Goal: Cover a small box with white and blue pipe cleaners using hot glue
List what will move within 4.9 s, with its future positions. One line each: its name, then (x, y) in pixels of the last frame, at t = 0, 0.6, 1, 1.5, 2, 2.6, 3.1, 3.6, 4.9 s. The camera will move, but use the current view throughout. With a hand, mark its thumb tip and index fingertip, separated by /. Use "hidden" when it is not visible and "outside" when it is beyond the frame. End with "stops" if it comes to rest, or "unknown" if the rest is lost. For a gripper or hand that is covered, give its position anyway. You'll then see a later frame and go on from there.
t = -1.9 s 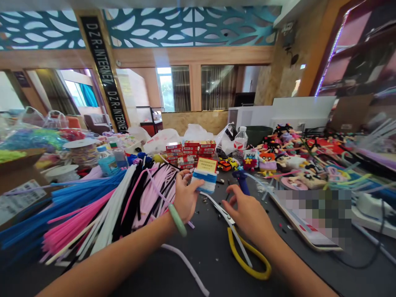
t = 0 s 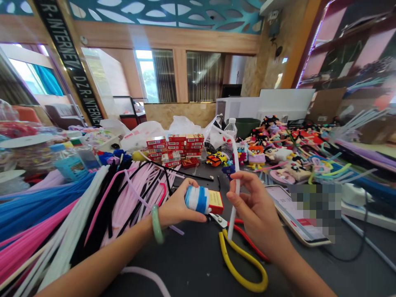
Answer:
small box wrapped in blue and white pipe cleaners: (204, 200) (212, 214) (211, 214) (210, 214) (210, 219) (210, 220) (211, 223) (210, 225) (192, 187)
white pipe cleaner: (238, 181) (239, 176) (239, 174) (237, 173) (237, 168) (233, 170) (234, 179) (236, 176) (238, 180)
left hand: (207, 221)/(197, 190) (214, 235)/(205, 201) (215, 237)/(206, 202) (215, 233)/(208, 202) (218, 246)/(202, 206) (217, 242)/(203, 208) (214, 252)/(199, 209) (212, 252)/(198, 207) (186, 200)/(177, 179)
right hand: (228, 191)/(229, 181) (226, 191)/(230, 171) (224, 190)/(231, 171) (220, 198)/(227, 173) (217, 204)/(221, 179) (218, 194)/(222, 177) (226, 187)/(228, 183) (222, 191)/(227, 187) (203, 200)/(196, 186)

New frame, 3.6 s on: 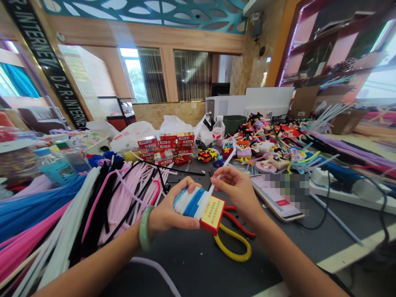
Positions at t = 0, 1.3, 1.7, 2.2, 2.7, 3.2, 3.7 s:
small box wrapped in blue and white pipe cleaners: (199, 208) (182, 176) (171, 167) (161, 160) (171, 168) (181, 181) (183, 184)
white pipe cleaner: (223, 167) (224, 171) (220, 175) (226, 205) (218, 212) (218, 208) (213, 202)
left hand: (200, 228)/(189, 196) (176, 187)/(168, 171) (163, 178)/(158, 158) (160, 167)/(144, 158) (177, 178)/(157, 166) (189, 190)/(171, 178) (191, 192)/(176, 180)
right hand: (209, 180)/(214, 176) (194, 191)/(187, 178) (189, 190)/(178, 169) (196, 188)/(184, 175) (185, 198)/(186, 201) (191, 200)/(191, 203) (194, 196)/(192, 201)

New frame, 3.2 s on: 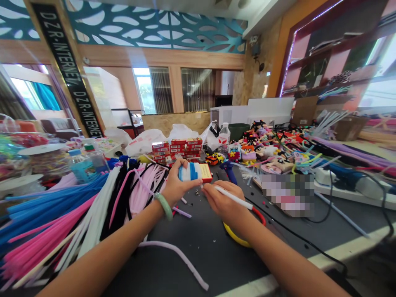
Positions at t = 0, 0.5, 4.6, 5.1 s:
small box wrapped in blue and white pipe cleaners: (195, 172) (195, 177) (138, 152) (142, 160)
white pipe cleaner: (228, 195) (223, 192) (169, 162) (172, 168)
left hand: (202, 180)/(186, 170) (203, 183)/(189, 174) (151, 156)/(132, 154) (148, 162)/(132, 160)

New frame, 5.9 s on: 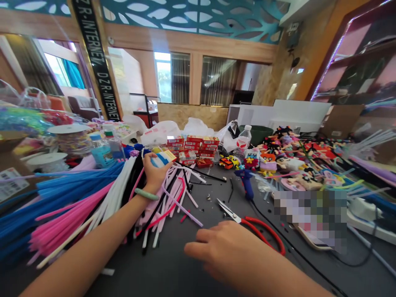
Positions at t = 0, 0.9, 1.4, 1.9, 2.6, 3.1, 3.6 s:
right hand: (205, 259)/(198, 259) outside/(253, 281) outside (333, 215)/(307, 231) (305, 240)/(303, 231) unknown

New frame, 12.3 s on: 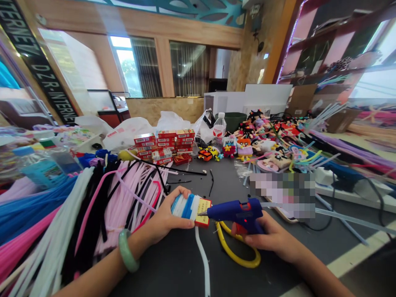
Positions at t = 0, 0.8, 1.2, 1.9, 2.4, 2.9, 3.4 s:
left hand: (195, 228)/(185, 200) (197, 228)/(187, 201) (198, 231)/(188, 202) (198, 233)/(188, 205) (197, 236)/(189, 206) stops
right hand: (242, 241)/(232, 232) (238, 242)/(236, 240) (240, 241)/(238, 234) (239, 236)/(236, 231) (239, 235)/(236, 230) (239, 233)/(232, 223) (240, 231)/(235, 227)

